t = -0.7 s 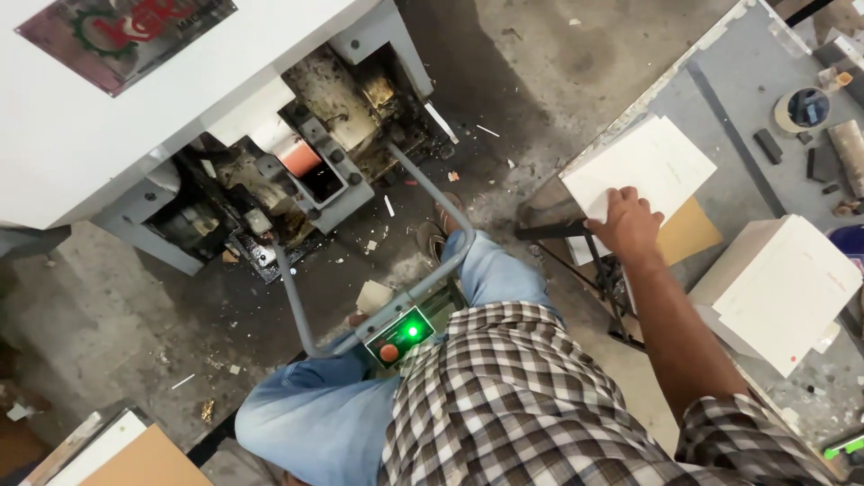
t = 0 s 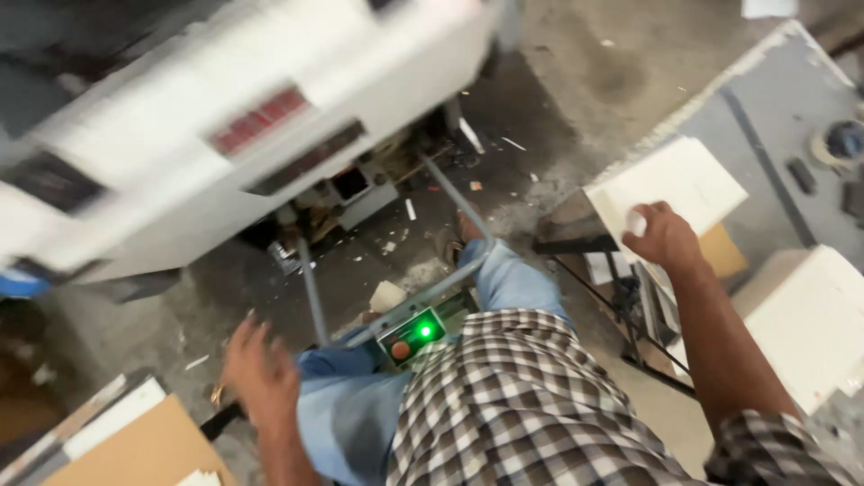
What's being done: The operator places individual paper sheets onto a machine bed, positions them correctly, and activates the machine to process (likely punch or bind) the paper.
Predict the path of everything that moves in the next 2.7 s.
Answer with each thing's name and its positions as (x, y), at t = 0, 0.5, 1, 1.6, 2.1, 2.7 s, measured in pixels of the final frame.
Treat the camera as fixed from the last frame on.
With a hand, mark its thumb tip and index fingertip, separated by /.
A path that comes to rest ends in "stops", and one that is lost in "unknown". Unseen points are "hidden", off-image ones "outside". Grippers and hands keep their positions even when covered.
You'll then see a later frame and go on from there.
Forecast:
white paper sheet: hidden (337, 180) (284, 213) outside outside outside
white paper sheet: (668, 193) (662, 200) (430, 131) (344, 193) (340, 194) (335, 187)
left hand: (277, 346)/(265, 326) (382, 233)/(367, 211) (280, 261)/(287, 228) outside outside outside
right hand: (624, 236)/(635, 212) (713, 195)/(708, 194) (491, 184)/(457, 158) (391, 229)/(359, 210) (381, 245)/(357, 214) (327, 211)/(331, 167)

